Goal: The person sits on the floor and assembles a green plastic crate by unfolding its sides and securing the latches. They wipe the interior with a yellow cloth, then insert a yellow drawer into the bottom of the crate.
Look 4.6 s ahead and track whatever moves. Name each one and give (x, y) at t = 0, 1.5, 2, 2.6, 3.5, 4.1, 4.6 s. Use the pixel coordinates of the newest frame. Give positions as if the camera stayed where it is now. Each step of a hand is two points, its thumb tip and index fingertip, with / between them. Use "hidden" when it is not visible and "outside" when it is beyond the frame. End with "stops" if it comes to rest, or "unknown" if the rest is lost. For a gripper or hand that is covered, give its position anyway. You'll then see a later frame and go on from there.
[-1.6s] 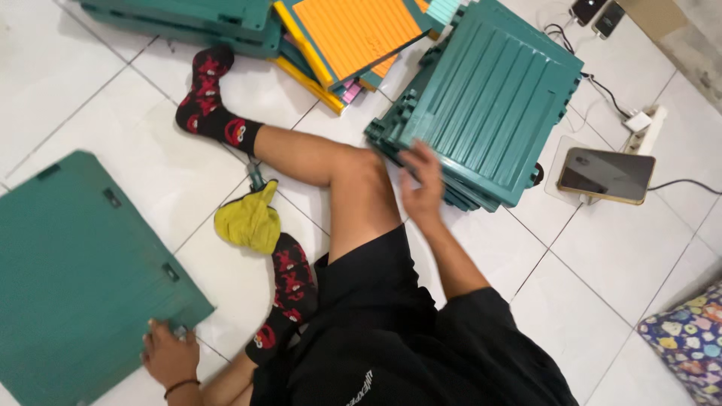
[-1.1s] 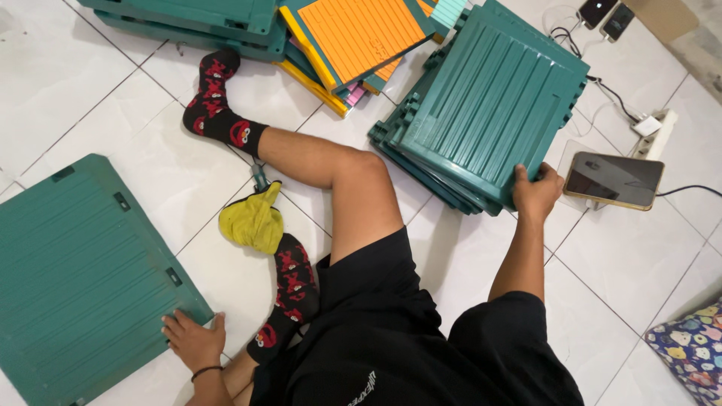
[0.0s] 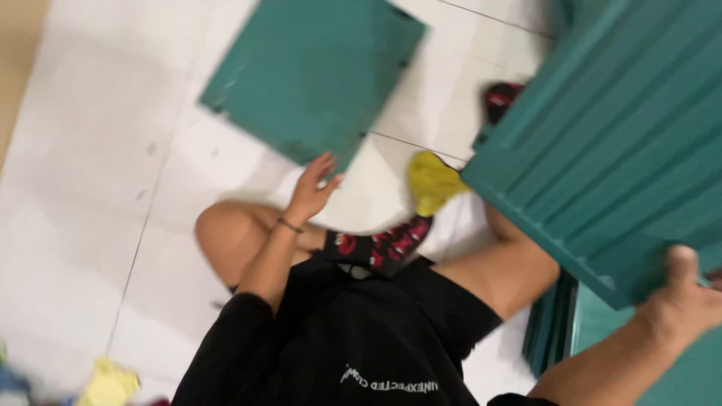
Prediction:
green crate base panel: (316, 73) (256, 20) (256, 20) (298, 4) (285, 5) outside outside
green ribbed crate side panel: (620, 130) (221, 78) (199, 61) (251, 47) (276, 70) (286, 74) (299, 74)
left hand: (339, 179)/(329, 155) (220, 104)/(206, 76) (233, 94)/(212, 72) (238, 87)/(221, 67) (242, 89)/(223, 59) (227, 78)/(211, 53) (231, 77)/(212, 56)
right hand: (668, 255)/(694, 247) (262, 83)/(265, 50) (251, 86)/(251, 51) (326, 107)/(328, 60) (349, 135)/(369, 90) (334, 148)/(338, 139) (339, 152)/(344, 145)

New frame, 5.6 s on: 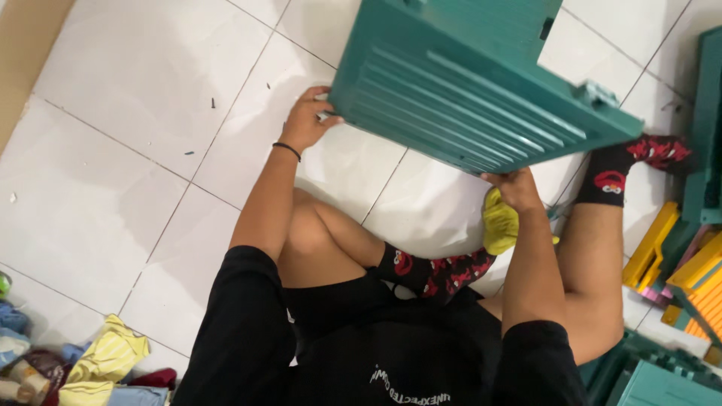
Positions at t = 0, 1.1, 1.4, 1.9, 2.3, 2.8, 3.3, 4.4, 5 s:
green crate base panel: (485, 23) (446, 60) (447, 67) (451, 78) (418, 94) (407, 118) (406, 122) (537, 148) (443, 29)
green ribbed crate side panel: (463, 96) (556, 135) (567, 122) (585, 136) (571, 137) (582, 137) (550, 126) (370, 51) (413, 84)
left hand: (340, 122)/(334, 113) (430, 169)/(418, 157) (436, 190)/(447, 158) (423, 179)/(433, 157) (446, 224)/(443, 204) (461, 234)/(467, 206) (481, 233)/(475, 203) (359, 173)/(357, 168) (377, 177)/(373, 171)
right hand: (483, 176)/(487, 160) (533, 158)/(564, 121) (582, 128)/(575, 112) (575, 146)/(636, 118) (568, 177)/(631, 109) (610, 194)/(621, 140) (546, 163)/(577, 121) (416, 157)/(430, 141) (501, 105)/(509, 89)

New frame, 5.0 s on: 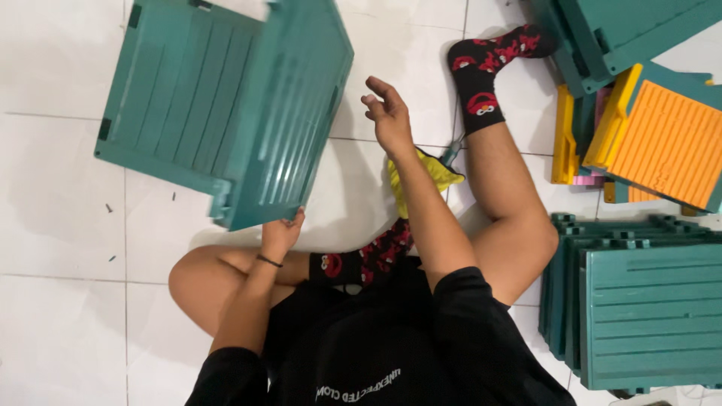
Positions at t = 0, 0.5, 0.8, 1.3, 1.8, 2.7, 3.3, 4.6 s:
green crate base panel: (186, 96) (201, 106) (198, 118) (214, 135) (218, 120) (222, 102) (235, 97) (252, 132)
green ribbed crate side panel: (291, 113) (295, 107) (281, 119) (265, 117) (307, 89) (318, 49) (342, 65) (361, 73)
left hand: (301, 208)/(296, 204) (307, 200)/(303, 197) (313, 199)/(304, 185) (333, 199)/(326, 192) (327, 191)/(333, 181) (321, 125)/(313, 109) (332, 152)/(328, 135) (324, 86)/(287, 61)
right hand: (369, 98)/(371, 80) (320, 38)/(346, 0) (278, 49)/(288, 31) (303, 96)/(326, 40) (330, 170)/(341, 160) (325, 188)/(331, 182) (329, 187)/(332, 175) (362, 191)/(367, 184)

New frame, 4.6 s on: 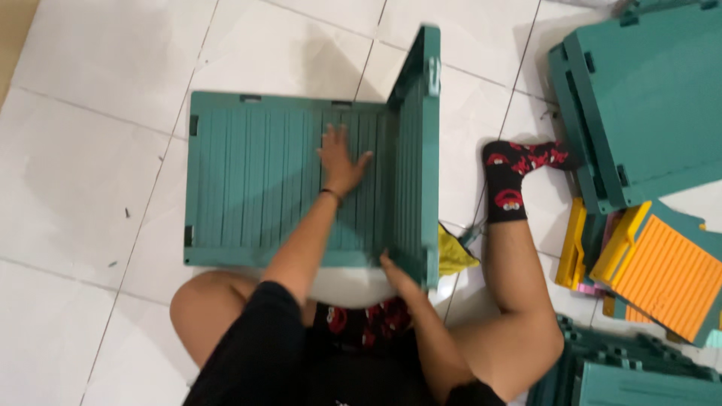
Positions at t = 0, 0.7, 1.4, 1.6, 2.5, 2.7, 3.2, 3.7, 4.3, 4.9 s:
green crate base panel: (291, 180) (312, 168) (320, 166) (322, 165) (324, 173) (325, 174) (321, 172) (306, 185) stops
green ribbed crate side panel: (415, 158) (437, 147) (485, 186) (485, 186) (485, 186) (485, 186) (444, 130) (425, 116) stops
green ribbed crate side panel: (654, 388) (654, 388) (654, 388) (654, 388) outside outside outside (609, 222) (257, 158) (210, 147)
left hand: (372, 154)/(342, 125) (247, 236)/(226, 230) unknown
right hand: (384, 256)/(389, 250) (416, 218)/(424, 212) outside outside outside outside outside outside (256, 250)/(289, 213) (305, 237)/(308, 218)

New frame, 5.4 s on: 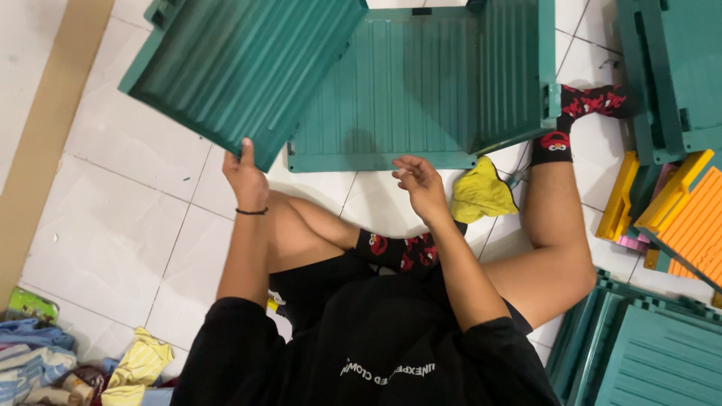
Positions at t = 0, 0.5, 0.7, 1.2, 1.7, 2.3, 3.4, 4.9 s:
green crate base panel: (386, 90) (386, 90) (386, 90) (370, 67) (375, 55) (373, 50) (365, 52) (373, 51)
green ribbed crate side panel: (248, 62) (310, 19) outside outside outside outside outside outside
left hand: (248, 140)/(245, 129) (243, 70)/(239, 55) (261, 42)/(259, 32) (268, 8)/outside (273, 3)/outside outside stops
right hand: (403, 171)/(402, 159) (438, 170)/(439, 158) (441, 165)/(442, 154) (421, 136)/(429, 122) stops

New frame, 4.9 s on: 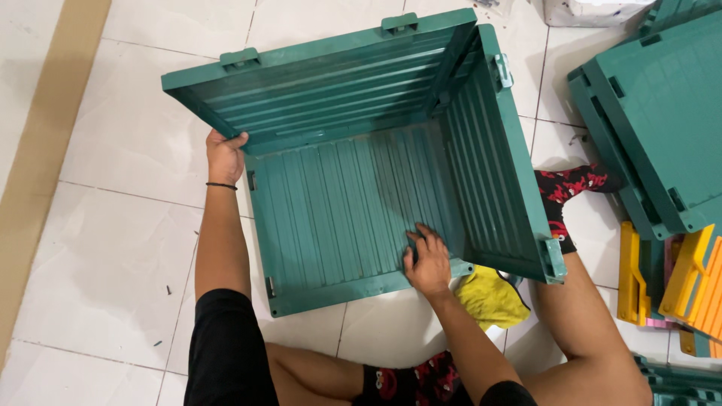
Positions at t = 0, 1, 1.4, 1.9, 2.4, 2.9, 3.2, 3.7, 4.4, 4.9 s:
green crate base panel: (352, 214) (352, 211) (353, 212) (352, 214) (359, 211) (383, 223) (396, 229) (397, 222) (417, 216) (434, 217)
green ribbed crate side panel: (499, 164) (499, 164) (499, 164) (499, 164) (507, 156) (517, 157) (530, 161) (499, 140) (432, 170) hidden
green ribbed crate side panel: (327, 90) (336, 89) (329, 86) (331, 78) (340, 89) (349, 110) (350, 134) (289, 160) (330, 206) (340, 218)
left hand: (247, 137)/(238, 118) (252, 132)/(249, 116) (253, 131)/(252, 118) (252, 130)/(250, 115) (256, 135)/(251, 118) (276, 178)/(274, 163) (292, 197)/(287, 192) (281, 245)/(277, 241) (347, 306)/(341, 308) (370, 306)/(366, 311)
right hand: (409, 250)/(410, 233) (409, 250)/(412, 232) (408, 250)/(411, 231) (409, 251)/(412, 231) (412, 252)/(412, 233) (448, 249)/(442, 232) (439, 276)/(470, 258) (435, 262)/(456, 233) (425, 301)/(442, 273) (363, 264)/(368, 251)

